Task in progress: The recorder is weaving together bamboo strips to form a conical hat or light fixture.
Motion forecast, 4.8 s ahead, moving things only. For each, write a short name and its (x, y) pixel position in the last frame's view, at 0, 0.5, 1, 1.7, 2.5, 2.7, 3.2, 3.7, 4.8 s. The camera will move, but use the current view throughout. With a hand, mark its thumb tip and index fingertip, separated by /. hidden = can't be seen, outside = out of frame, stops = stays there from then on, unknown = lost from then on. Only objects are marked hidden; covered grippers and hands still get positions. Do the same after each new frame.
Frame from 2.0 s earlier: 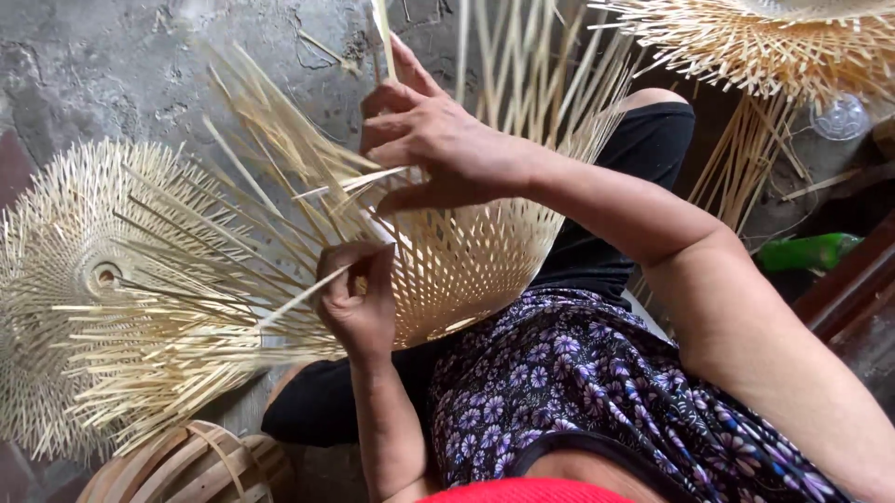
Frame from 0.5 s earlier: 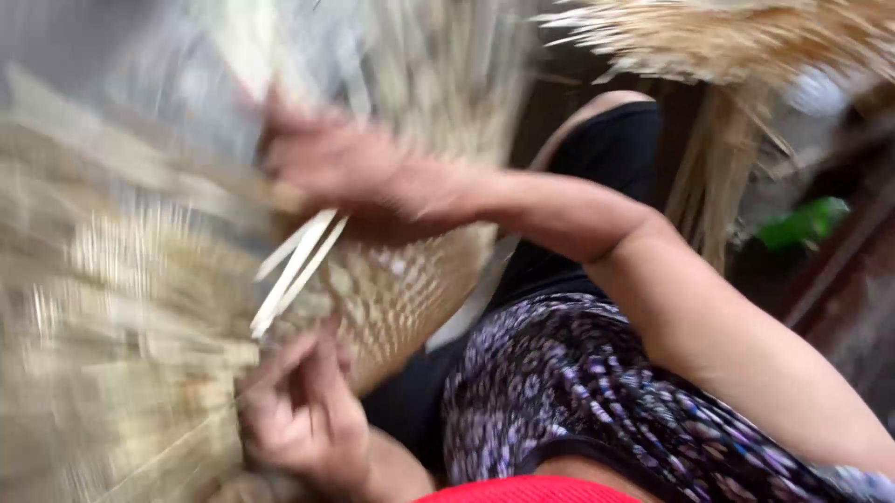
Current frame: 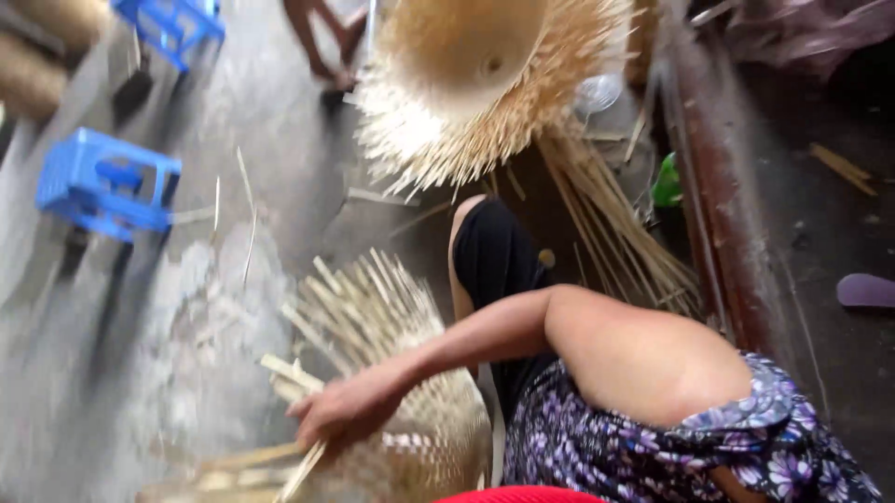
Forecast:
partly woven bamboo cone: (406, 412) (420, 460) (406, 475) (404, 478) (397, 490) (401, 488) stops
right hand: (330, 466)/(331, 454) (347, 473)/(347, 461) (364, 494)/(362, 466) (343, 481)/(341, 457) (339, 490)/(337, 465) (338, 494)/(330, 471) (338, 496)/(321, 480) outside/(304, 493) (334, 501)/(332, 468)

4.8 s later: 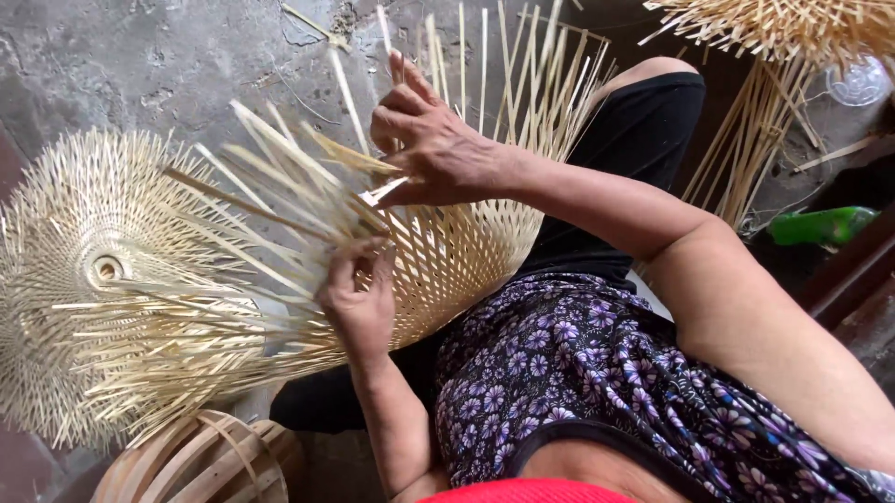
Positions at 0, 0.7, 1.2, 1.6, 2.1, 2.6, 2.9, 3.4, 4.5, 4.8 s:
left hand: (393, 249)/(382, 245) (397, 248)/(397, 248) (394, 248)/(376, 253) (393, 250)/(377, 257) (389, 242)/(372, 243) (393, 252)/(375, 238) (364, 265)/(345, 245) (373, 252)/(356, 244) (386, 250)/(386, 253) (384, 245)/(371, 250)
right hand: (373, 210)/(386, 180) (379, 224)/(381, 202) (376, 189)/(381, 180) (373, 209)/(361, 180) (379, 221)/(385, 201) (369, 195)/(355, 171) (371, 198)/(375, 178) (366, 202)/(361, 179) (375, 229)/(378, 202) (371, 218)/(351, 198)

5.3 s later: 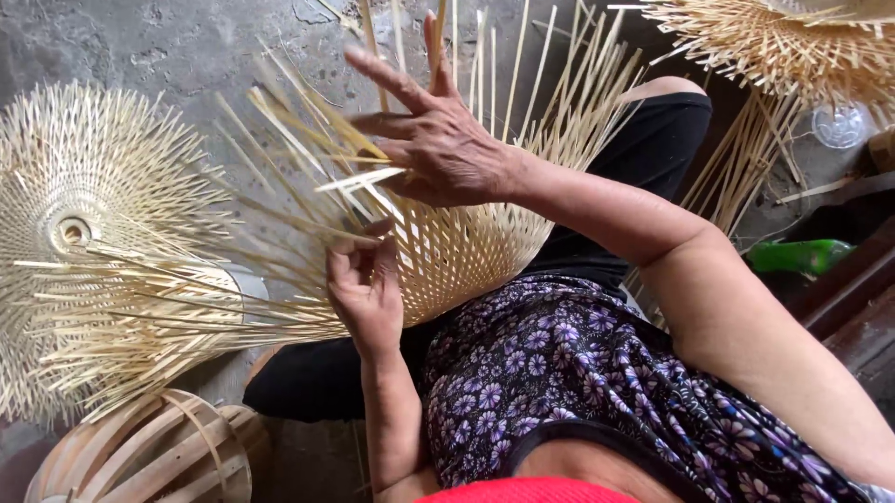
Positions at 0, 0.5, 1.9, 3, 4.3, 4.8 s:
partly woven bamboo cone: (447, 245) (446, 247) (442, 233) (450, 224) (452, 229) (477, 203)
left hand: (391, 244)/(377, 243) (390, 245)/(377, 246) (370, 238)/(342, 239) (401, 233)/(365, 221) (411, 233)/(394, 234) (433, 223)/(422, 216)
right hand: (368, 177)/(359, 155) (362, 184)/(360, 174) (378, 161)/(392, 147) (376, 161)/(371, 142) (396, 181)/(391, 150) (388, 203)/(375, 178)

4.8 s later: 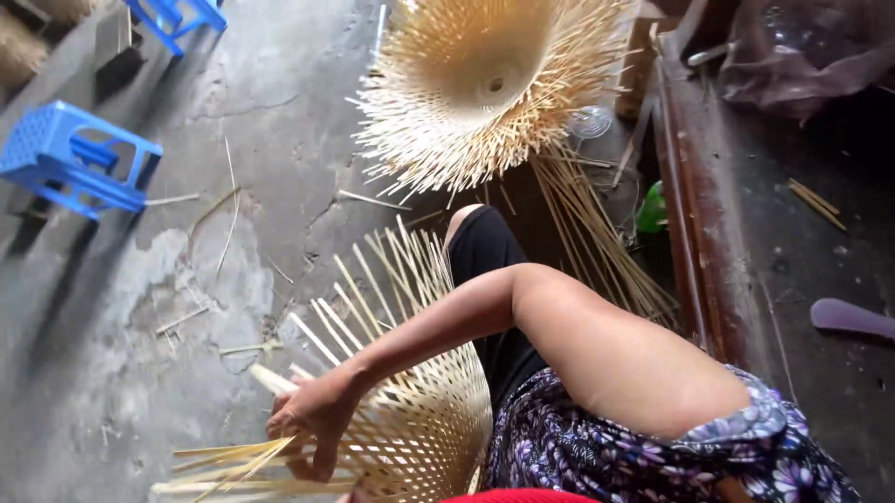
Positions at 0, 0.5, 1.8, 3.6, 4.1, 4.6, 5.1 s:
partly woven bamboo cone: (406, 412) (411, 422) (387, 476) (411, 423) (421, 430) (400, 448) (385, 496)
left hand: (385, 454)/(373, 456) (381, 497)/(369, 497) (368, 491)/(351, 493) (365, 476)/(347, 475) unknown
right hand: (333, 476)/(316, 461) (335, 473)/(306, 465) (347, 459)/(327, 425) (345, 455)/(318, 438) (346, 483)/(337, 466) (318, 471)/(286, 451) (320, 459)/(306, 446)

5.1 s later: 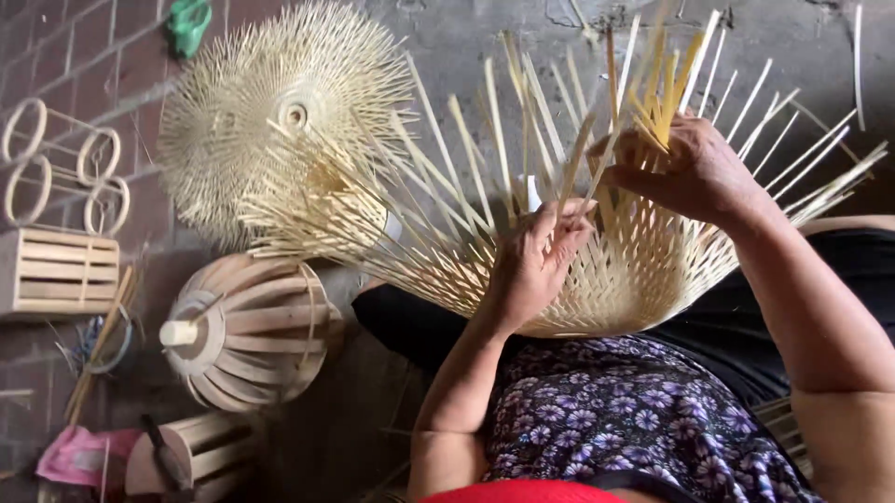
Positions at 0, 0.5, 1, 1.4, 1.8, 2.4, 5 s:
partly woven bamboo cone: (608, 265) (634, 244) (633, 256) (637, 259) (646, 269) (648, 269) (683, 264)
left hand: (585, 236)/(570, 200) (589, 216)/(595, 196) (620, 219)/(603, 187) (617, 200)/(595, 207) (618, 235)/(606, 208) (620, 233)/(608, 210) (581, 245)/(580, 222)
right hand: (607, 180)/(606, 156) (618, 165)/(625, 132) (633, 173)/(649, 149) (632, 181)/(640, 166) (641, 187)/(646, 166) (643, 187)/(646, 170) (641, 198)/(646, 171)

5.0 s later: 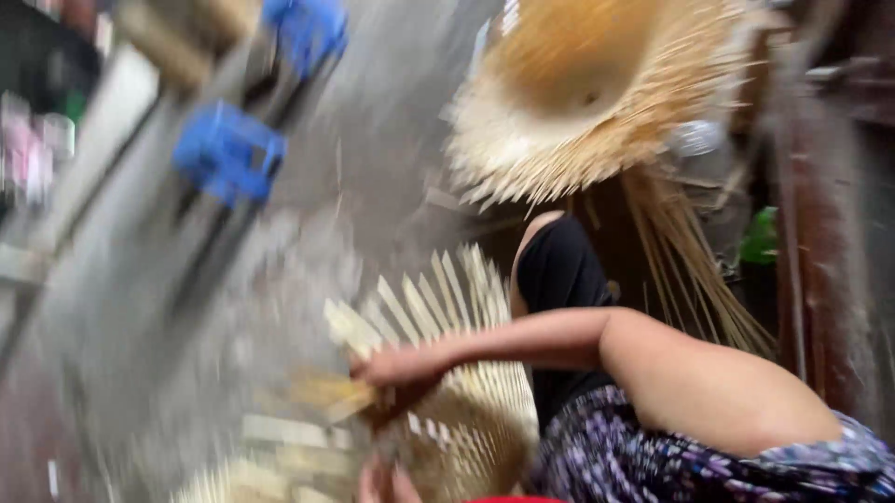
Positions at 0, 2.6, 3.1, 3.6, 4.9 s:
partly woven bamboo cone: (454, 412) (462, 415) (466, 410) (429, 449) (418, 462)
right hand: (381, 430)/(369, 414) (361, 481)/(338, 490) (362, 474)/(360, 458) (350, 478)/(318, 475) (372, 462)/(359, 447)

